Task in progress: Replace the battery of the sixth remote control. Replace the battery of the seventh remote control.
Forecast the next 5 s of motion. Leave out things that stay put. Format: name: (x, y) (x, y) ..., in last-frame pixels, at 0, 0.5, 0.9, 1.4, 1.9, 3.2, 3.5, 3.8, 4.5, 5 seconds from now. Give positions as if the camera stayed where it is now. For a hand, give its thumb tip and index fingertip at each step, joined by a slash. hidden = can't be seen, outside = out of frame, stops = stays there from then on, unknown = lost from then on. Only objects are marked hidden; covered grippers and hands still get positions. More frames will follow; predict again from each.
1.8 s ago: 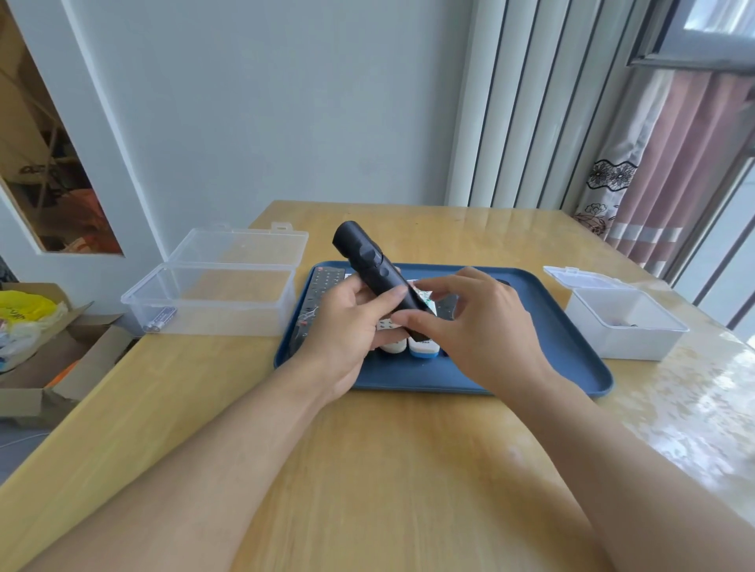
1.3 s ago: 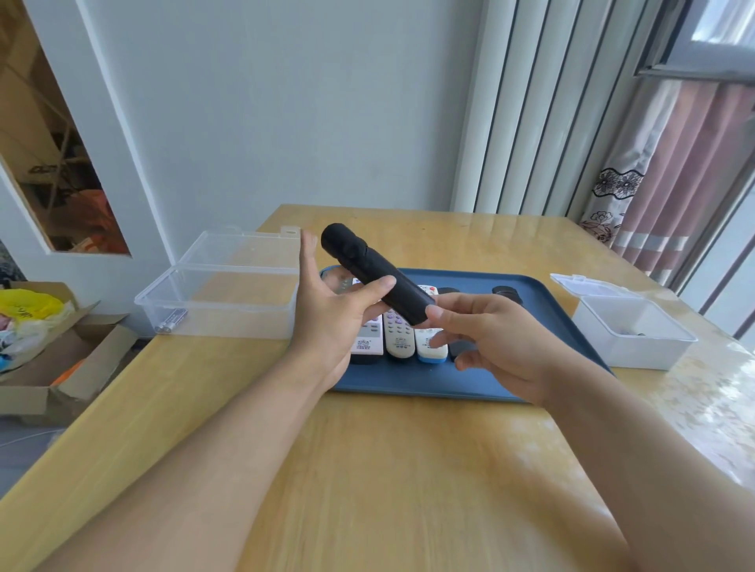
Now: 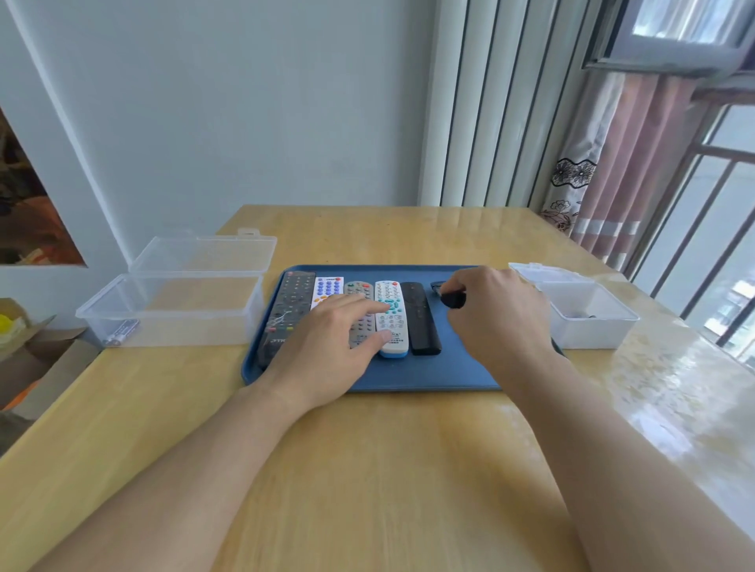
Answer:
black remote control: (448, 295) (441, 310) stops
black remote control: (468, 287) (468, 287) (468, 287) (474, 302) (465, 257) (347, 276) (361, 286) (362, 288) (316, 263) (335, 293)
black battery cover: hidden hidden hidden hidden hidden (373, 283) (385, 287) (390, 288) (441, 259) (470, 313)
red and black battery: hidden hidden hidden hidden hidden hidden hidden hidden (363, 276) (351, 335)
red and black battery: hidden hidden hidden hidden hidden hidden hidden hidden (357, 284) (339, 337)
left hand: (386, 330)/(388, 304) (387, 338)/(391, 309) (386, 338)/(390, 309) (385, 335)/(390, 308) (381, 316)/(383, 295) (360, 280)/(354, 277) (368, 293)/(349, 280) (370, 296)/(349, 286) (321, 257)/(313, 257) (336, 256)/(345, 272)
right hand: (476, 309)/(451, 295) (473, 324)/(453, 316) (472, 321)/(458, 321) (472, 323)/(490, 312) (479, 267)/(487, 267) (393, 280)/(390, 284) (403, 282)/(399, 290) (406, 282)/(399, 290) (456, 251)/(463, 243) (485, 331)/(489, 325)

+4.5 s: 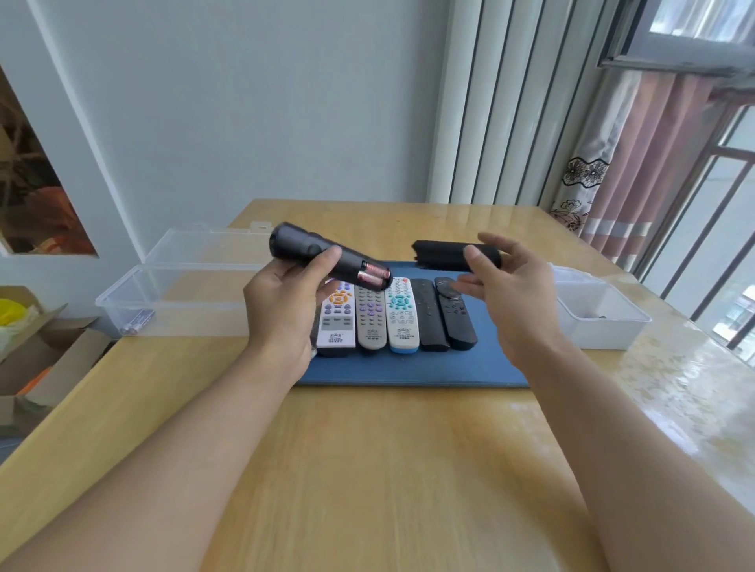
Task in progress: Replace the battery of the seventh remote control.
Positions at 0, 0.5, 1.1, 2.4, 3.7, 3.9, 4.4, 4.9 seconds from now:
black remote control: (330, 257) (348, 287) (353, 280) (368, 266) (364, 260) (371, 271) (383, 280) (375, 284)
black battery cover: (455, 256) (482, 310) (499, 318) stops
red and black battery: (376, 271) (363, 329) (373, 320) (378, 309) (428, 280) hidden hidden hidden
red and black battery: (370, 280) (351, 331) (361, 321) (369, 309) (353, 303) (357, 313) (369, 319) (369, 318)
left hand: (335, 251)/(327, 252) (351, 251)/(358, 267) (352, 252)/(366, 261) (359, 268)/(391, 274) (356, 252)/(376, 261) (360, 262)/(385, 270) (370, 273)/(398, 264) (367, 282)/(384, 268)
right hand: (468, 249)/(475, 240) (495, 329)/(499, 323) (378, 335)/(405, 328) (383, 304)/(375, 293) (422, 268)/(415, 259) (404, 301)/(387, 296) (366, 331)/(352, 329) (374, 339)/(361, 341)

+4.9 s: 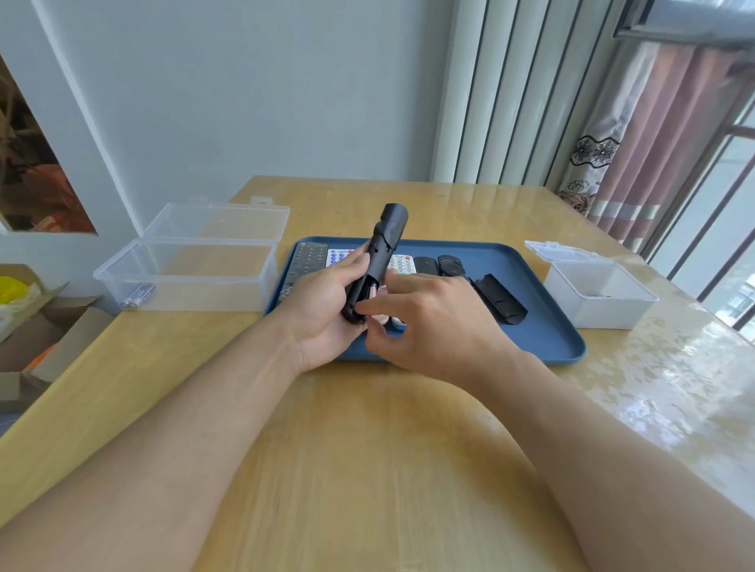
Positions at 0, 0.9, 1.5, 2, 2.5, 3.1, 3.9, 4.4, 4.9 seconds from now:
black remote control: (377, 259) (376, 254) (383, 255) (384, 255) (260, 215) (64, 224) (63, 198) (369, 238) (396, 254)
purple battery: hidden hidden hidden hidden hidden hidden (174, 192) (405, 236) (405, 252)
purple battery: hidden hidden hidden hidden hidden hidden (189, 189) (314, 225) (455, 265)
left hand: (370, 257)/(387, 243) (363, 247)/(392, 250) (371, 251)/(398, 241) (371, 254)/(399, 244) (240, 214)/(270, 205) (35, 225)/(62, 207) (37, 204)/(59, 180) (352, 232)/(378, 239) (384, 245)/(403, 229)
right hand: (376, 314)/(363, 316) (494, 209)/(488, 212) (601, 285)/(587, 281) (592, 292)/(601, 283) (410, 183)/(398, 190) (146, 281)/(163, 284) (174, 202)/(173, 189) (405, 233)/(402, 232) (408, 249)/(408, 241)

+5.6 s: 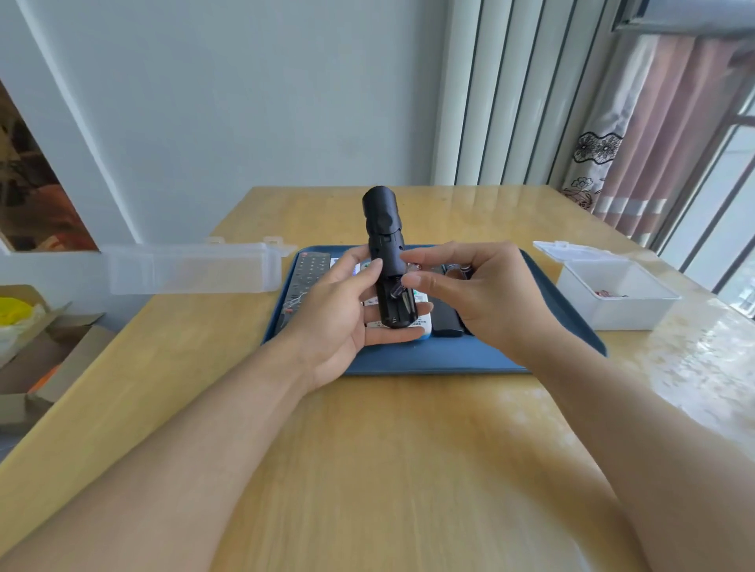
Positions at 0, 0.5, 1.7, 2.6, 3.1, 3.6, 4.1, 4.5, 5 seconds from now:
black remote control: (388, 256) (397, 260) (360, 245) (336, 260) (347, 257) (336, 259) (344, 256) (349, 254) (366, 260)
black battery cover: (510, 300) (510, 300) (510, 300) (510, 300) (510, 300) (510, 300) (505, 283) (413, 270) (409, 276)
purple battery: (399, 285) (398, 305) (378, 288) (383, 283) (393, 286) (384, 285) (389, 276) hidden hidden
purple battery: (465, 270) (453, 276) (429, 253) (392, 272) (400, 274) (389, 276) (394, 266) hidden hidden
left hand: (382, 260)/(403, 251) (400, 276)/(419, 276) (372, 264)/(384, 257) (376, 268)/(376, 265) (388, 270)/(382, 266) (374, 269)/(370, 269) (360, 254)/(371, 259) (364, 290)/(378, 261) (389, 271)/(395, 268)
right hand: (405, 276)/(403, 258) (390, 309)/(421, 274) (433, 245)/(416, 252) (407, 280)/(394, 257) (409, 281)/(407, 259) (491, 264)/(492, 247) (514, 290)/(522, 274) (419, 270)/(410, 245) (424, 259)/(421, 271)

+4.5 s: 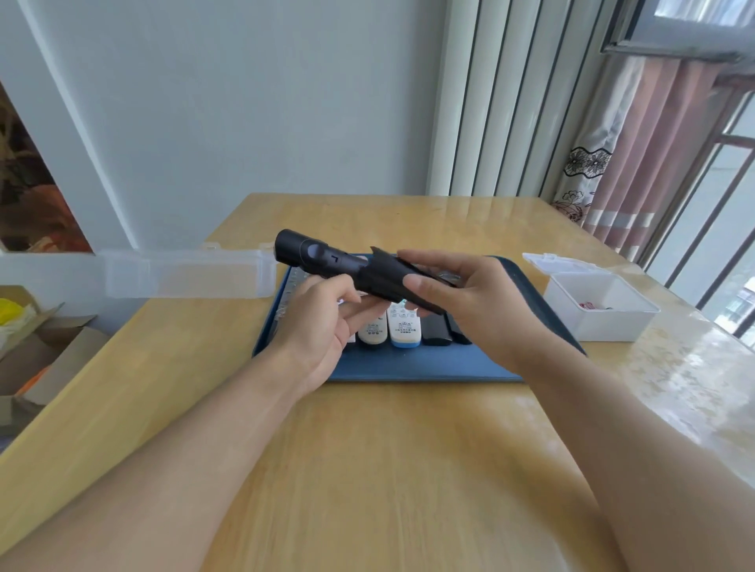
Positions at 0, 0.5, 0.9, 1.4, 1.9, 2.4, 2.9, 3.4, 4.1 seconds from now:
black remote control: (342, 264) (358, 270) (355, 264) (352, 269) (352, 264) (352, 262) (357, 265) (354, 263) (489, 282)
black battery cover: (403, 281) (400, 287) (389, 281) (380, 280) (386, 275) (377, 273) (378, 275) (377, 271) hidden
left hand: (356, 299)/(370, 271) (381, 281)/(386, 278) (375, 278)/(366, 263) (367, 280)/(293, 225) (360, 274)/(301, 224) (353, 269)/(304, 225) (349, 264)/(312, 224) (342, 258)/(313, 222) (388, 311)/(385, 268)
right hand: (409, 281)/(402, 256) (415, 270)/(412, 282) (419, 284)/(403, 285) (418, 275)/(406, 286) (418, 275)/(418, 286) (422, 275)/(409, 282) (430, 276)/(412, 277) (416, 275)/(402, 277) (519, 299)/(502, 299)

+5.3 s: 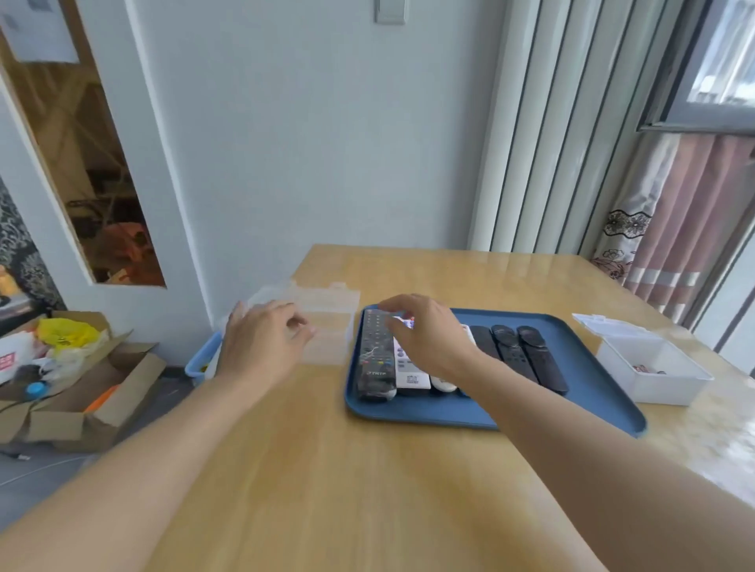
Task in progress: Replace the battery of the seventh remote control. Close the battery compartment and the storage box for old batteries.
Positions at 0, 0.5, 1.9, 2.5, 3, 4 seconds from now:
large clear lidded box: (289, 330) (286, 336) (291, 337) (275, 338) stops
left hand: (315, 325)/(308, 324) (312, 339)/(313, 351) (254, 329)/(251, 342) (578, 349)/(555, 314) (654, 386)/(580, 291) (651, 373)/(639, 340)
right hand: (388, 318)/(377, 308) (346, 305)/(351, 308) (313, 362)/(317, 331) (671, 326)/(674, 322) (664, 340)/(657, 326) (725, 396)/(670, 338)

